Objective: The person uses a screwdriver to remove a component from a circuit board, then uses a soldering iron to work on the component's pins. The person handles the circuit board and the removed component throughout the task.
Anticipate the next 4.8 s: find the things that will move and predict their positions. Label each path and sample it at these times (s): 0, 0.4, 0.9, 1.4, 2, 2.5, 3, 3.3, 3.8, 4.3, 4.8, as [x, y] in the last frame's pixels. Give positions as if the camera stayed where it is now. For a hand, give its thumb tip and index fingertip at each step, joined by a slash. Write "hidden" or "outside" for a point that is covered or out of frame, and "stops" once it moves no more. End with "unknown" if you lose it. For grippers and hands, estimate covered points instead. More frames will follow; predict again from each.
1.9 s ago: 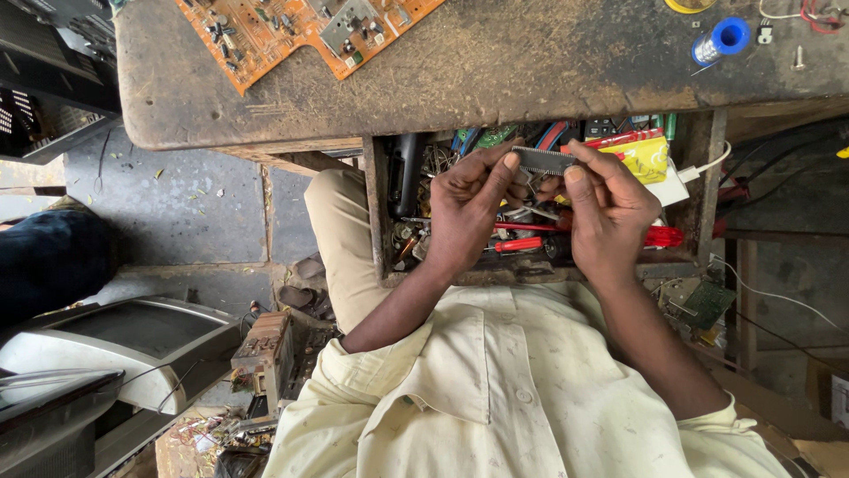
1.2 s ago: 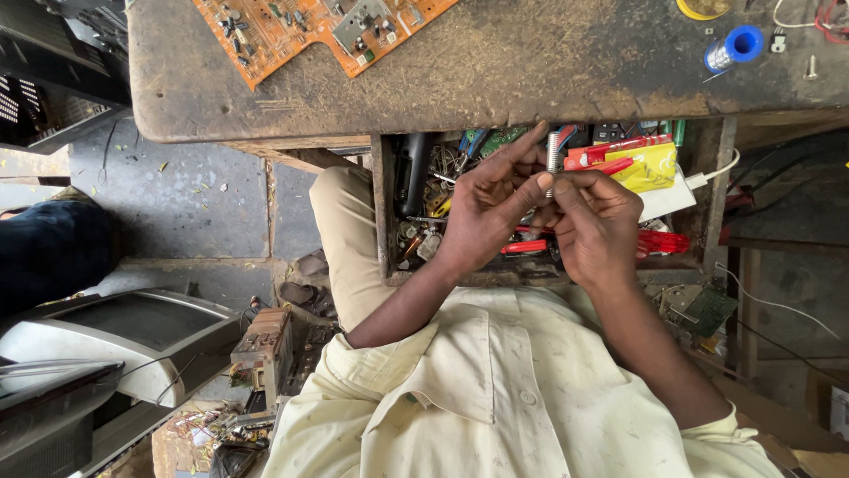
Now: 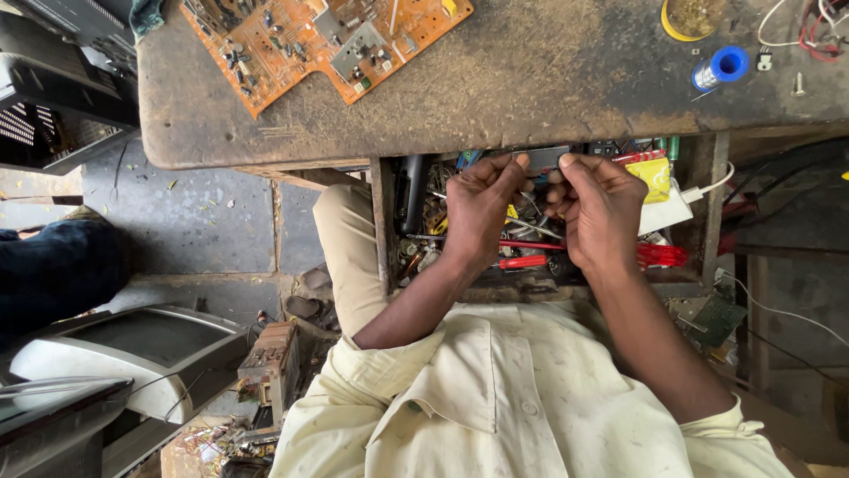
black IC chip: [541, 158] [543, 156] [542, 157] [542, 157] [572, 136] outside outside outside [563, 7] [558, 15] [553, 23]
small red screwdriver: [517, 263] [517, 263] [517, 263] [517, 263] [517, 263] [517, 263] [517, 263] [517, 263] [517, 263] [507, 267] [776, 105]
left hand: [523, 161]/[531, 162] [520, 159]/[528, 157] [520, 156]/[528, 159] [520, 155]/[527, 158] [536, 146]/[551, 133] [551, 37]/outside [548, 22]/outside [510, 75]/[542, 31] unknown
right hand: [568, 161]/[564, 164] [569, 155]/[568, 167] [569, 150]/[566, 162] [571, 150]/[567, 160] [596, 144]/[590, 135] outside outside outside [630, 220]/[662, 196] [525, 279]/[514, 252] [760, 101]/[795, 83]

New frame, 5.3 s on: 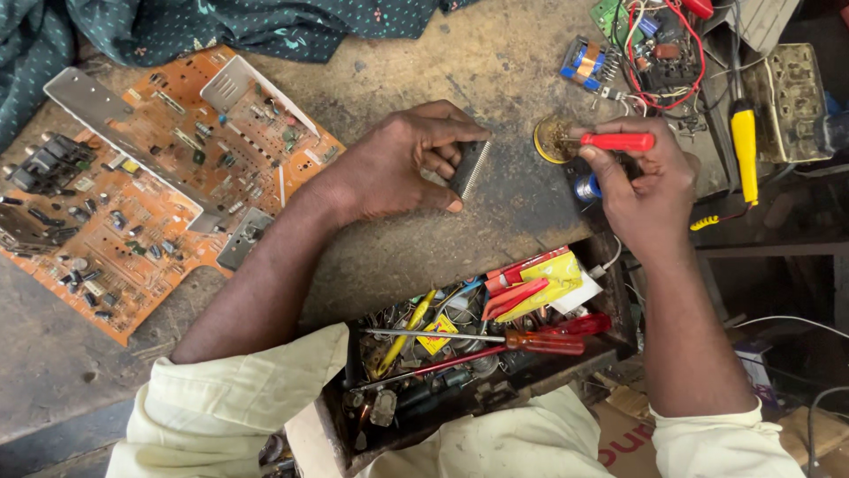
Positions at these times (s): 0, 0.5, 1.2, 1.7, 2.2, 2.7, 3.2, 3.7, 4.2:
small red screwdriver: [606, 141] [601, 144] [637, 149] [549, 204] [544, 199] [539, 201] [540, 207] [527, 225] [640, 119]
left hand: [456, 212]/[496, 137] [459, 212]/[500, 136] [461, 212]/[503, 136] [465, 210]/[514, 134] [469, 212]/[514, 136] [471, 212]/[516, 136] [470, 211]/[515, 136] stops
right hand: [589, 147]/[605, 129] [586, 148]/[600, 131] [611, 148]/[649, 136] [536, 209]/[559, 196] [535, 201]/[545, 189] [531, 200]/[539, 191] [528, 204]/[535, 196] [526, 224]/[533, 215] [618, 127]/[638, 102]

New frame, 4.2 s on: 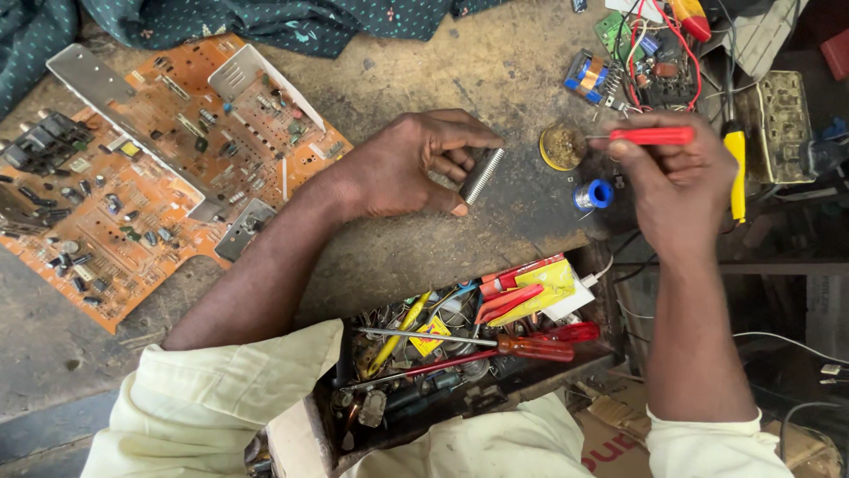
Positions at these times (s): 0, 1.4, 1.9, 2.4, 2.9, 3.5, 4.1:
small red screwdriver: [637, 135] [536, 234] [525, 241] [523, 237] [524, 234] [537, 224] [544, 211]
right hand: [616, 141]/[636, 119] [525, 237]/[548, 228] [515, 242]/[531, 228] [513, 237]/[530, 225] [513, 236]/[530, 224] [525, 225]/[542, 213] [531, 212]/[549, 201]

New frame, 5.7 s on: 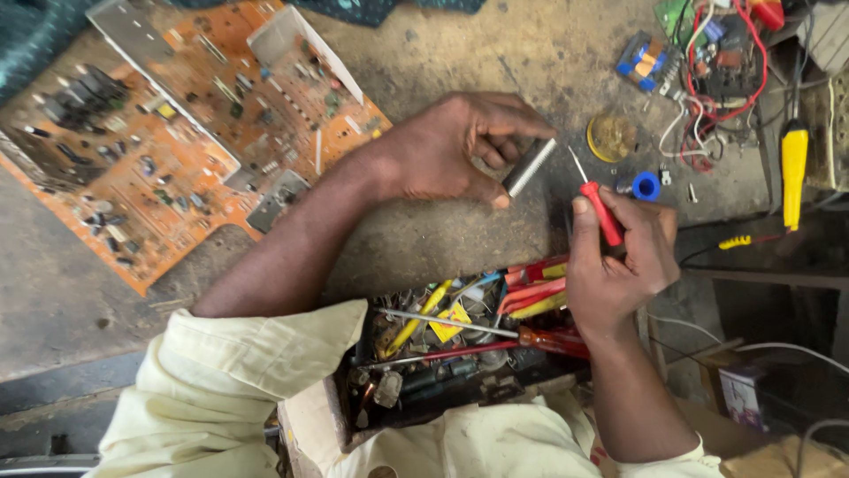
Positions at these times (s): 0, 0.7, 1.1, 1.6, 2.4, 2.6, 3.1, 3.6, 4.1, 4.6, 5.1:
black IC chip: [529, 166] [510, 172] [513, 170] [524, 170] stops
small red screwdriver: [596, 202] [590, 172] stops
yellow soldering iron: [793, 159] [793, 159] [793, 163] [826, 335] [684, 290] [680, 290] [674, 292] [674, 298] [682, 300] [674, 298] [675, 301]
left hand: [502, 207]/[562, 134] [480, 208]/[528, 154] [481, 212]/[540, 141] [496, 211]/[558, 140] [502, 214]/[563, 146] [504, 215]/[563, 145] [505, 211]/[559, 143] [506, 212]/[559, 146] [506, 205]/[557, 143] stops
right hand: [582, 199]/[603, 192] [751, 261]/[804, 248] [787, 215]/[797, 205] [790, 310]/[805, 302] [704, 312]/[730, 301] [700, 312]/[723, 303] [703, 307]/[720, 300] [701, 315]/[718, 314] [723, 322]/[730, 316] [705, 316]/[721, 309] [709, 318]/[722, 314]

